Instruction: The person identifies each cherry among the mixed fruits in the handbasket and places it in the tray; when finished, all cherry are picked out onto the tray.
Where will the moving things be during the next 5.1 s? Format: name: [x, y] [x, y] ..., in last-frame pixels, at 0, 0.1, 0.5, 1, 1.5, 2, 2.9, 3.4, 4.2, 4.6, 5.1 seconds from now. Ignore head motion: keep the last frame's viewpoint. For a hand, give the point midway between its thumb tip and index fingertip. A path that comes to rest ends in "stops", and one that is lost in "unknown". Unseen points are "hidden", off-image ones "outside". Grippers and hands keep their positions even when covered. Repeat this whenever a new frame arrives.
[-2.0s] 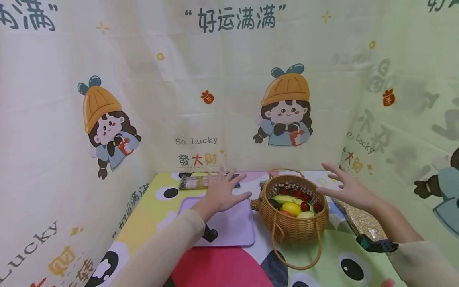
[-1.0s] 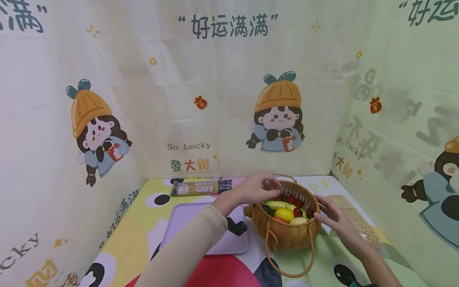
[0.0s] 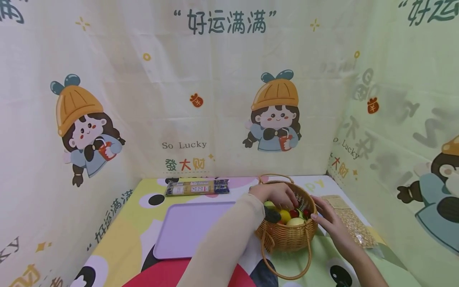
dark red cherry: [294, 214] [294, 214] [293, 210] [293, 206] [292, 202] [262, 184] [228, 210] [226, 213] hidden hidden hidden
left hand: [297, 210] [297, 211] [300, 214] [300, 209] [292, 198] [265, 186] [229, 214] [227, 217] [240, 198] [269, 199] [282, 200]

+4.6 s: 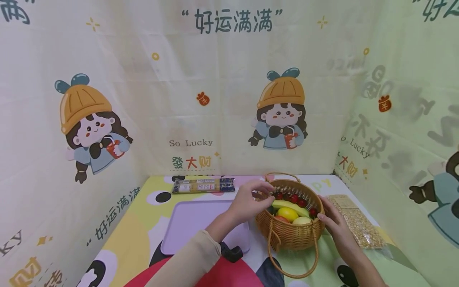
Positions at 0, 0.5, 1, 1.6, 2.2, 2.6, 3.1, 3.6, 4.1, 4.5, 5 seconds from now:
dark red cherry: [280, 196] hidden hidden hidden hidden hidden hidden [285, 190] [266, 183] [238, 188] [217, 198]
left hand: [275, 197] [289, 198] [290, 198] [292, 201] [289, 207] [289, 208] [293, 202] [288, 193] [269, 185] [240, 191] [219, 201]

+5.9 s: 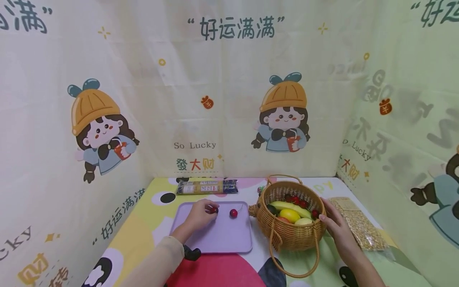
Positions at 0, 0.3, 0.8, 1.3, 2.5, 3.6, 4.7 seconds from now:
left hand: [217, 214] [217, 214] [219, 210] [251, 202] [299, 200] [303, 204] [294, 209]

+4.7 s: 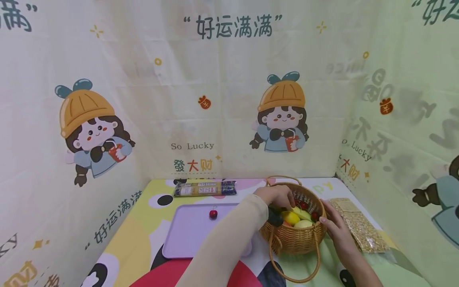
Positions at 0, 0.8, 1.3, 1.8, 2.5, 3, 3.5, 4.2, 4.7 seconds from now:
dark red cherry: hidden hidden [288, 198] [252, 201] [204, 205] [190, 210] [190, 211] [191, 213] [192, 216]
left hand: [293, 212] [297, 203] [296, 204] [255, 204] [205, 205] [190, 212] [191, 213] [193, 216] [206, 206]

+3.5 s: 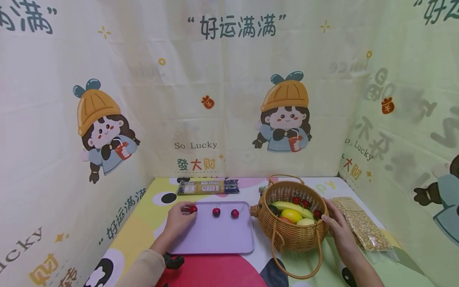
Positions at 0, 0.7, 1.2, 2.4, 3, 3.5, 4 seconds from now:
left hand: [194, 211] [196, 214] [210, 204] [291, 203] [300, 201] [303, 204] [306, 207]

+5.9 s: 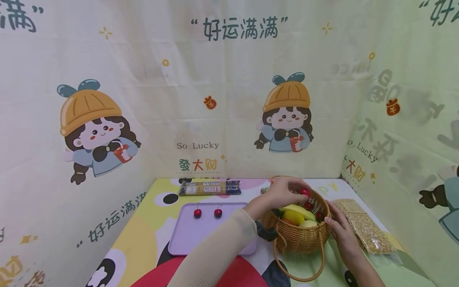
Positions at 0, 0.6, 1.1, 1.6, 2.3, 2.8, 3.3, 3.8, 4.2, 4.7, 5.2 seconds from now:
dark red cherry: [305, 194] [267, 202] [244, 218] [238, 237] [238, 238] [238, 239] [238, 239] hidden hidden hidden hidden
left hand: [311, 196] [271, 203] [247, 219] [241, 240] [240, 241] [254, 219] [296, 213] [305, 204] [311, 207] [314, 207] [313, 215]

